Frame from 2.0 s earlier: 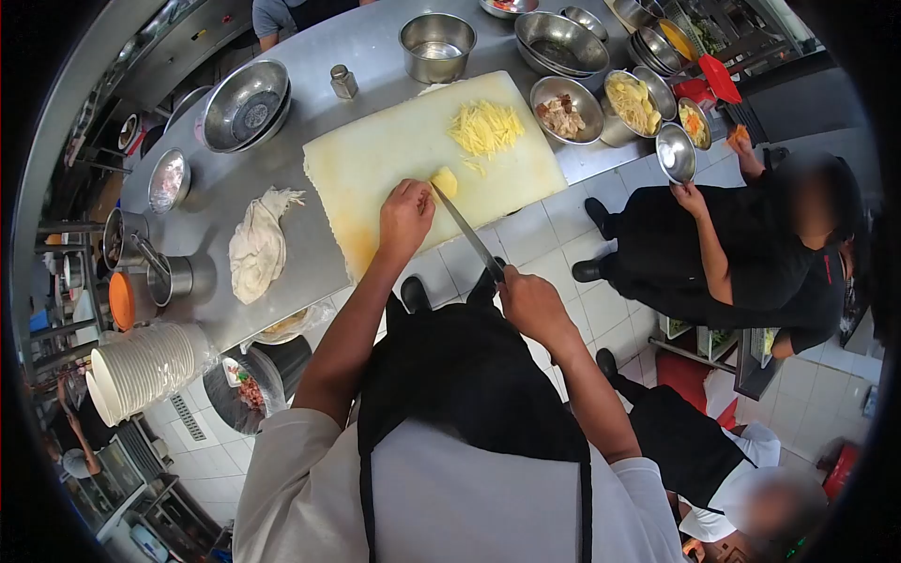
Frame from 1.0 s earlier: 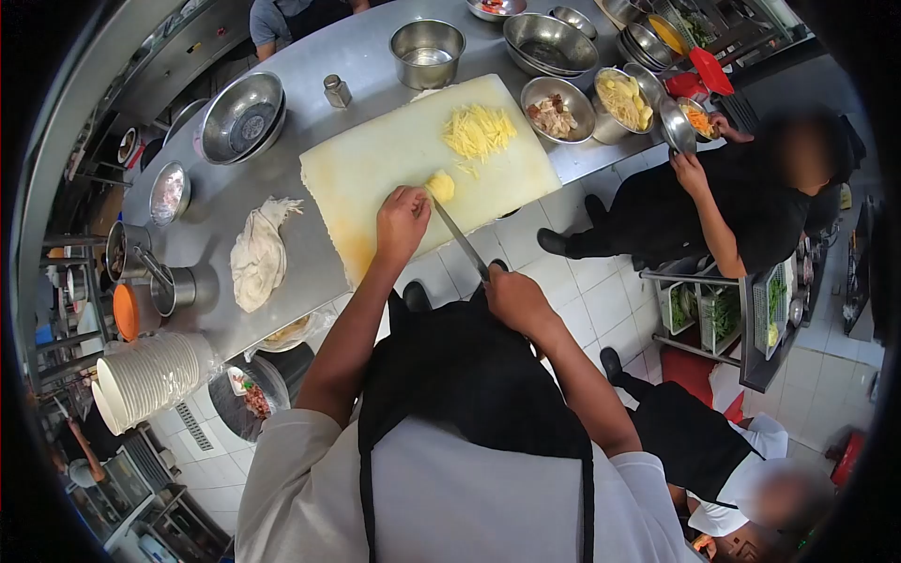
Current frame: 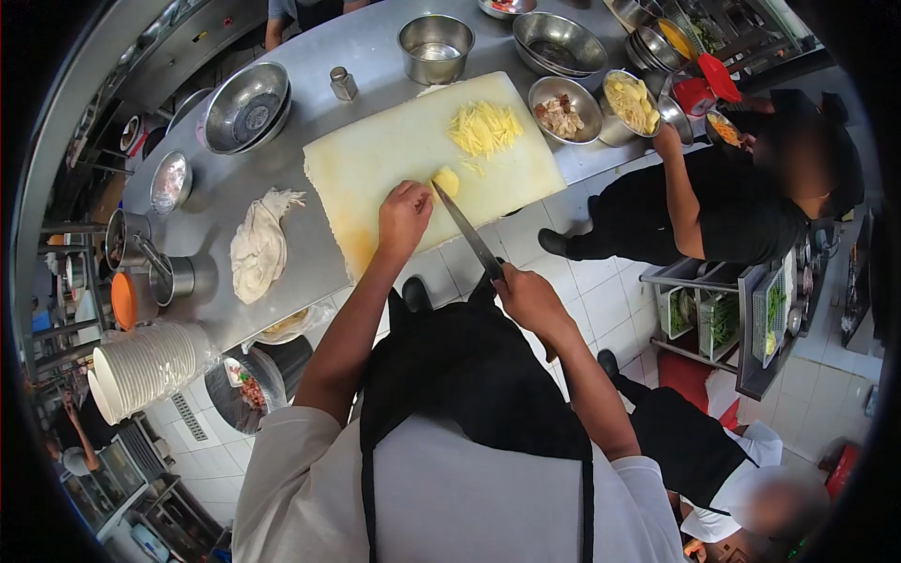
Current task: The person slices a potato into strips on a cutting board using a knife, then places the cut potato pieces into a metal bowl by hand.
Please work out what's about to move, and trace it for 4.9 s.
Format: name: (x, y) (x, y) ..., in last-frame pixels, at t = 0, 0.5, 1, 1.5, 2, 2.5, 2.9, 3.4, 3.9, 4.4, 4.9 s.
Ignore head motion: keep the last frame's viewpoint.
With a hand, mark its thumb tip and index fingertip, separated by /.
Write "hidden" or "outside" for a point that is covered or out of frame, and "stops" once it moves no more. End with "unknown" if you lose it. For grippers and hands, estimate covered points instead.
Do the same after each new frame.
chef's knife with yellow handle: (479, 248) (479, 246) (479, 243) (475, 240) (465, 235) (471, 249) (511, 272) (499, 245) (485, 239) (481, 238) (455, 193)
left hand: (427, 198)/(427, 192) (427, 197)/(427, 193) (427, 196)/(427, 192) (428, 197)/(427, 195) (427, 198)/(427, 195) (426, 196)/(426, 193) (437, 199)/(429, 177) (453, 197)/(452, 172) (446, 202)/(437, 176) (435, 194)/(433, 181) (428, 188)/(434, 184)

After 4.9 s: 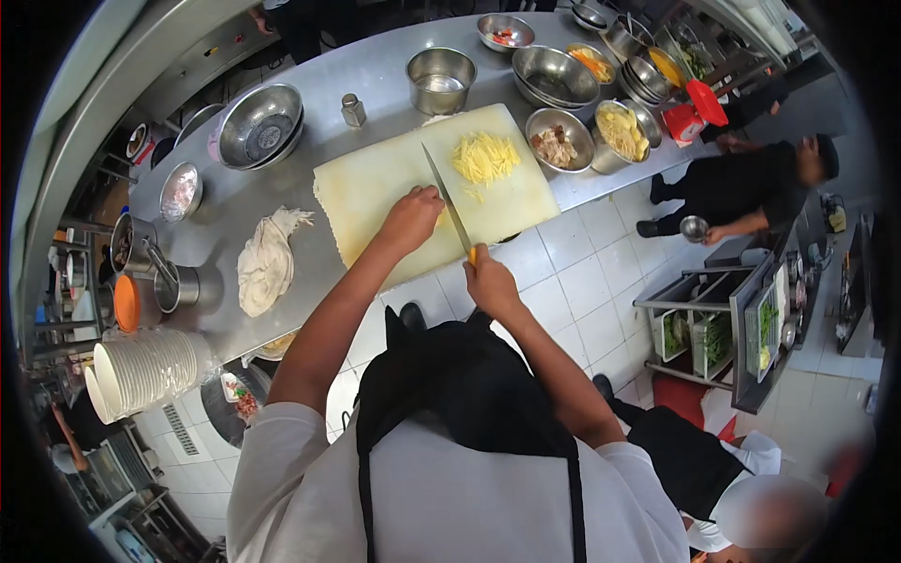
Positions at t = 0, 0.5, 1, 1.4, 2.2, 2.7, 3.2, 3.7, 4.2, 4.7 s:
chef's knife with yellow handle: (456, 218) (438, 195) (441, 199) (444, 198) (436, 190) (432, 184) stops
right hand: (467, 266)/(478, 256) (452, 236)/(464, 232) (451, 244)/(464, 240) (452, 238)/(464, 233) (445, 232)/(458, 230) (449, 229)/(457, 224) (453, 235)/(458, 232) (444, 225)/(450, 222) stops

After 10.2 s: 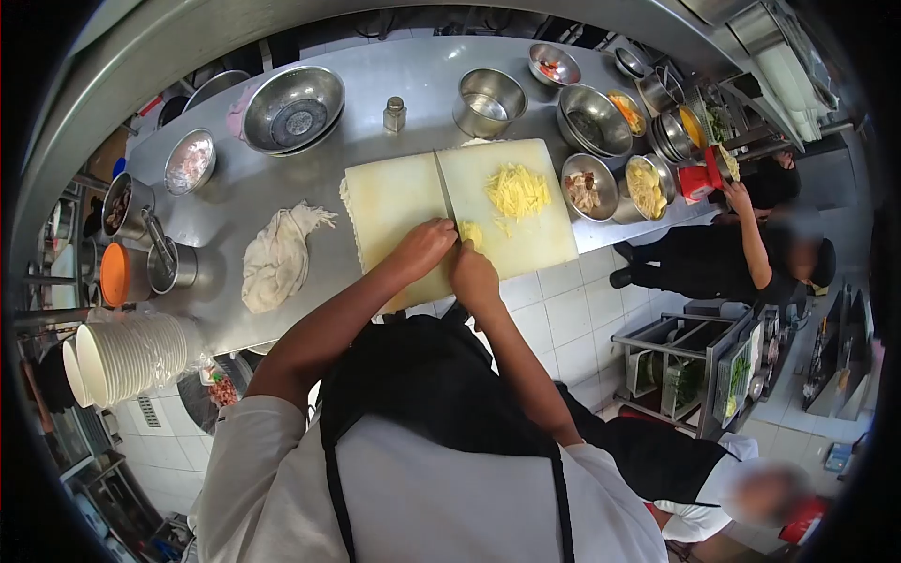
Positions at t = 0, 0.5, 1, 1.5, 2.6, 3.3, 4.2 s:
chef's knife with yellow handle: (450, 210) (451, 212) (448, 209) (447, 208) (447, 217) (462, 233) (505, 305)
left hand: (446, 246)/(445, 246) (444, 246)/(442, 246) (445, 248)/(442, 245) (440, 248)/(440, 247) (440, 248)/(439, 248) (453, 260)/(478, 249) (436, 195)/(468, 175)
right hand: (460, 259)/(466, 257) (459, 254)/(466, 254) (453, 251)/(462, 252) (450, 251)/(459, 253) (454, 260)/(460, 259) (481, 277)/(497, 269) (528, 358)/(535, 346)

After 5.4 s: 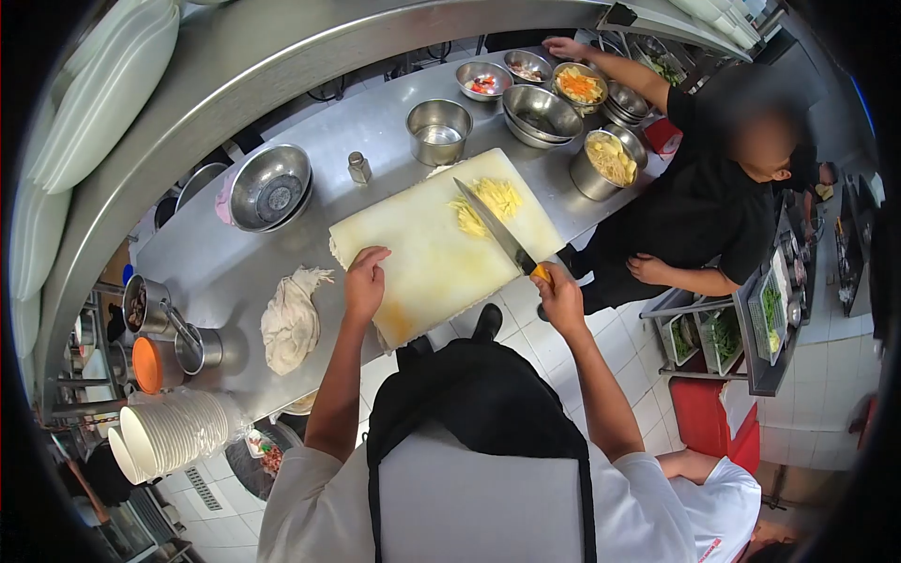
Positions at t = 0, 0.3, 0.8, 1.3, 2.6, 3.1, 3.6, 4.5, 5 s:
chef's knife with yellow handle: (512, 246) (486, 289) (508, 241) (454, 288) (530, 454) (518, 446) (525, 443) (540, 406) (538, 406)
left hand: (373, 269)/(386, 253) (378, 268)/(390, 254) (380, 270)/(390, 258) (395, 295)/(406, 267) (429, 306)/(421, 285) unknown
right hand: (537, 279)/(542, 267) (518, 313)/(521, 297) (537, 263)/(540, 251) (484, 324)/(486, 310) (533, 482)/(540, 471) (524, 474)/(530, 463) (527, 471)/(535, 460) (542, 435)/(543, 435) (538, 427)/(537, 432)

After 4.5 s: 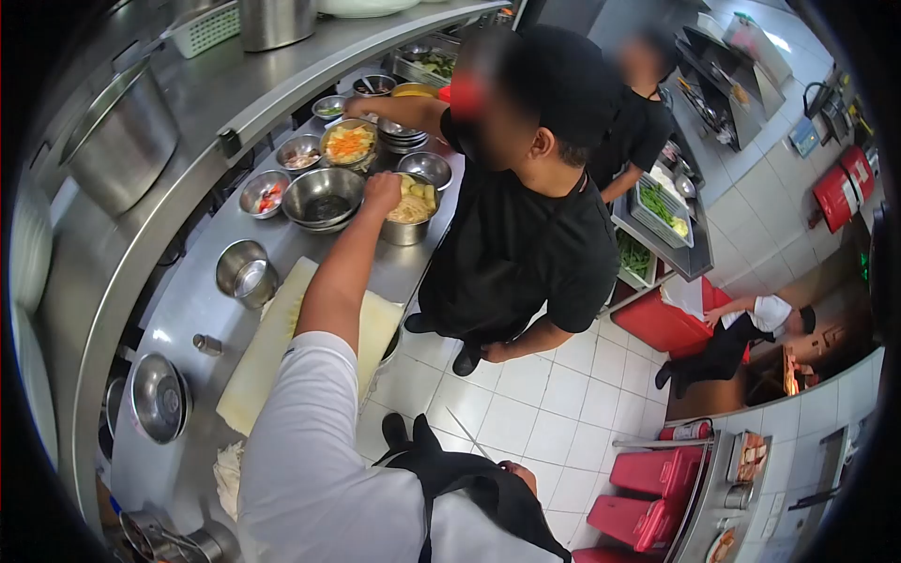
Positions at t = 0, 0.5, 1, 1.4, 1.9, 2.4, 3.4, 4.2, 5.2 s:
chef's knife with yellow handle: (480, 448) (477, 450) (477, 446) (472, 425) (438, 433) (455, 444) (372, 432) stops
peeled yellow potato chunk: hidden (406, 183) (374, 178) (312, 362) (297, 411) (297, 408) (301, 413) (312, 407) (310, 407)
left hand: (394, 187)/(394, 185) (400, 189)/(395, 183) (365, 170)/(368, 161) (313, 360)/(304, 348) (300, 410)/(292, 416) (310, 414)/(289, 403) (308, 418)/(295, 410) (318, 407)/(304, 401) (315, 413)/(307, 399)
right hand: (498, 470)/(501, 467) (488, 467)/(492, 469) (489, 464)/(493, 463) (495, 443)/(494, 437) (465, 449)/(464, 436) (486, 454)/(482, 443) (410, 453)/(403, 436) (406, 454)/(409, 442) (396, 454)/(403, 444)

